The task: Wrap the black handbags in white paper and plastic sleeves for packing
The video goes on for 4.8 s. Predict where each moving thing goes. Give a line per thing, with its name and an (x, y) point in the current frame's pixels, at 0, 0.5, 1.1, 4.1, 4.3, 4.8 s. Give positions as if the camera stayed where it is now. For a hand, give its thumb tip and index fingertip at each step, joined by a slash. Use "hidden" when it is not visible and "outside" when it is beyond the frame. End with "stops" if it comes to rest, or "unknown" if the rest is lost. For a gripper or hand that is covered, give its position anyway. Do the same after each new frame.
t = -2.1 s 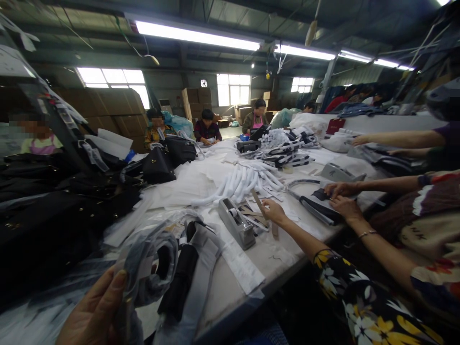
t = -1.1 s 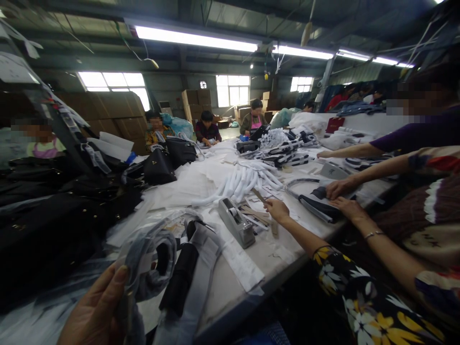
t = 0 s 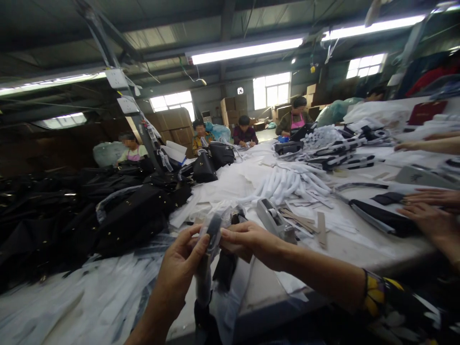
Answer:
coiled strap in plastic wrap: (208, 254) (215, 231) (215, 240) (214, 239) (213, 237) (213, 248)
brown cardboard strip: (237, 249) (199, 222) hidden hidden hidden hidden
right hand: (219, 234)/(221, 251) (214, 235)/(216, 240) (218, 239)/(213, 239) (242, 239)/(242, 247) (214, 236)/(221, 250) (217, 239)/(230, 251)

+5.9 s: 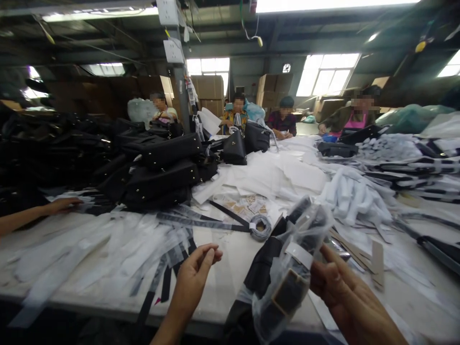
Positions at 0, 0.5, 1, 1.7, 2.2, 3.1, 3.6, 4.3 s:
coiled strap in plastic wrap: (293, 268) (301, 256) (294, 281) (294, 281) (294, 281) (294, 281) (275, 302) (285, 295)
hang tag with string: hidden hidden (256, 203) (294, 207) (346, 216) (300, 339) (286, 312) (269, 279)
left hand: (215, 250)/(218, 249) (251, 206)/(249, 205) (263, 188)/(261, 186) (323, 157)/(307, 164) (374, 144)/(347, 151) (274, 286)/(268, 288) (265, 296)/(279, 284) (267, 277)/(266, 265)
right hand: (327, 260)/(307, 236) (316, 267)/(303, 255) (337, 263)/(323, 252) (302, 183)/(296, 166) (338, 218)/(344, 190) outside (275, 316)/(263, 317) (273, 317)/(259, 288)

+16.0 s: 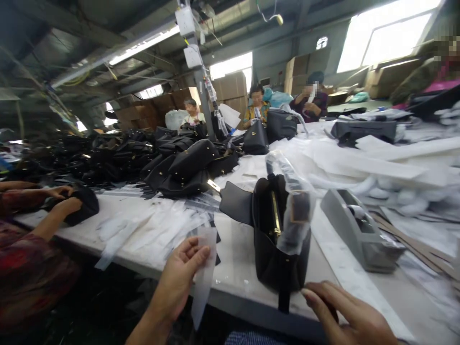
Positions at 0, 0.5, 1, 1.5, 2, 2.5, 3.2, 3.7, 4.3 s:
black handbag: (280, 235) (280, 235) (280, 239) (287, 233) (287, 233) (279, 233) (279, 224) (270, 225) (264, 228)
translucent plastic sleeve: (203, 273) outside outside outside outside (279, 339) (285, 293) (283, 306) (273, 294)
left hand: (209, 246)/(206, 239) (297, 337)/(285, 316) (280, 322)/(270, 311) (263, 334)/(256, 317) (267, 339)/(260, 316) (281, 300)/(272, 288) (284, 276)/(278, 268) (278, 288)/(279, 272) (284, 337)/(286, 316)

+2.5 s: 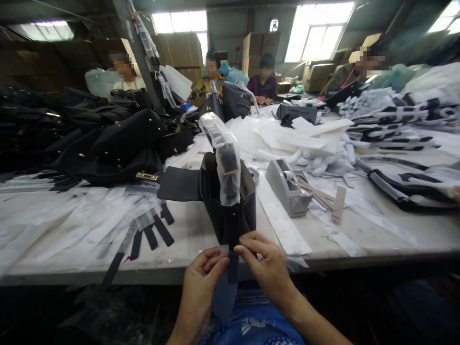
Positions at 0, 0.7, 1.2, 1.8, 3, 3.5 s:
black handbag: (227, 201) (228, 193) (219, 195) (213, 198) hidden hidden
translucent plastic sleeve: (225, 287) (232, 250) (228, 261) (220, 254) hidden hidden
left hand: (228, 257)/(223, 250) (231, 236)/(228, 232) (225, 248)/(226, 235) (228, 284)/(229, 268) unknown
right hand: (238, 246)/(235, 247) (232, 230)/(233, 239) (226, 224)/(233, 244) (217, 228)/(227, 251) (305, 180)/(304, 187) (321, 188)/(312, 191)

